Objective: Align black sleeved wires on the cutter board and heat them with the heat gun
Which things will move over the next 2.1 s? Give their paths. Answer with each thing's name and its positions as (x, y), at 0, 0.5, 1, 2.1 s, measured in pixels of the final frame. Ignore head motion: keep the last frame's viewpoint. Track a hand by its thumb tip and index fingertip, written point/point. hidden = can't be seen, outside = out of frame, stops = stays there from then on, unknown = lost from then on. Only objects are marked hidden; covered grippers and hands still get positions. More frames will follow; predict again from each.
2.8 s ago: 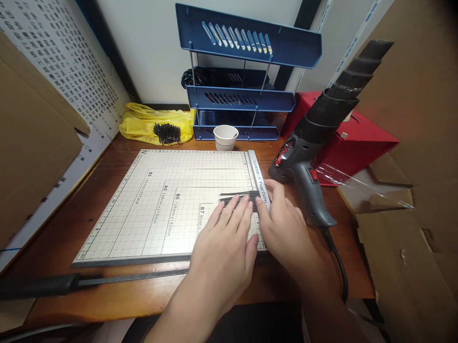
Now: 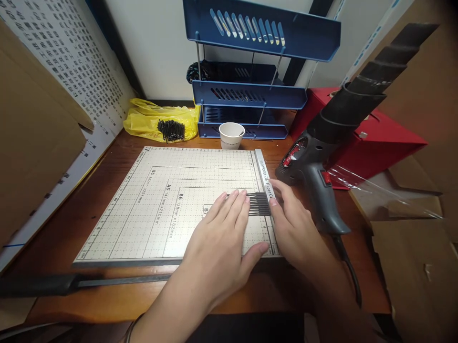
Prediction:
right hand: (275, 198)/(267, 183) (265, 204)/(267, 185) (267, 201)/(268, 185) (275, 197)/(288, 173)

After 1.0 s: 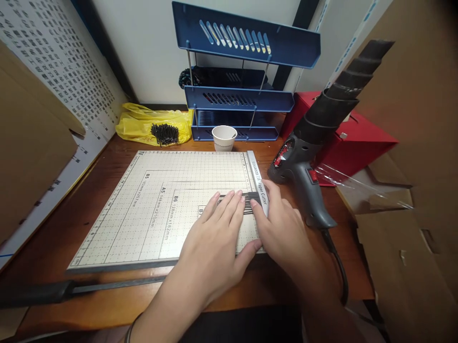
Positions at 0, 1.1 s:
right hand: (259, 200)/(260, 185) (266, 196)/(277, 172)

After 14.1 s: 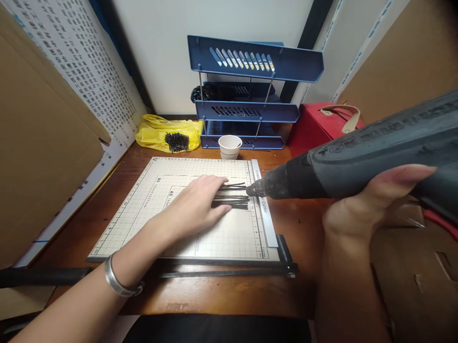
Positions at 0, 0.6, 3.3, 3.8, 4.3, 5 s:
bunch of black sleeved wires: (232, 196) (230, 185) (224, 181) (226, 179) (227, 202) (229, 218)
black and gray heat gun: (390, 152) (385, 153) (290, 161) (307, 161) (319, 161) (318, 163)
left hand: (231, 206)/(228, 184) (227, 181)/(225, 182) unknown
right hand: (426, 161)/(397, 119) (340, 163)/(345, 143) (334, 153)/(302, 130) (323, 168)/(305, 137) (338, 161)/(297, 151) (246, 194)/(241, 190)

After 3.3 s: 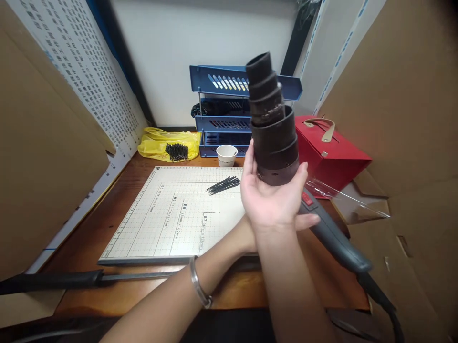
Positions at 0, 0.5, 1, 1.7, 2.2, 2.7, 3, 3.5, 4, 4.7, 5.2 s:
bunch of black sleeved wires: (224, 185) (225, 183) (227, 203) (229, 216) (227, 217) stops
black and gray heat gun: (279, 167) (295, 166) (304, 165) stops
right hand: (309, 158)/(285, 141) (306, 172)/(290, 146) (316, 165)/(283, 158) (243, 196)/(238, 193) (243, 207)/(246, 214) (240, 219)/(244, 226) (240, 219)/(244, 226) (237, 207)/(237, 206) (231, 206)/(226, 206) (236, 221)/(244, 231) (240, 210)/(238, 209)

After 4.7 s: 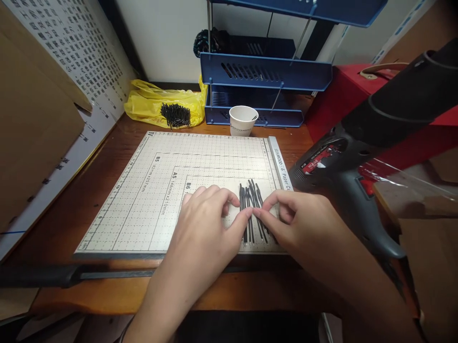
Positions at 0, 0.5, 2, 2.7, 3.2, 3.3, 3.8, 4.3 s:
left hand: (248, 208)/(238, 210) (251, 212)/(234, 214) (238, 206)/(236, 214) (240, 209)/(236, 212) (242, 209)/(237, 213) (244, 208)/(236, 213) (244, 207)/(236, 212) (239, 204)/(234, 210)
right hand: (259, 208)/(271, 223) (266, 194)/(261, 192) (256, 183)/(244, 186) (252, 189)/(243, 193) (259, 186)/(249, 189) (273, 188)/(266, 190) (278, 215)/(285, 231) (276, 216)/(285, 234)

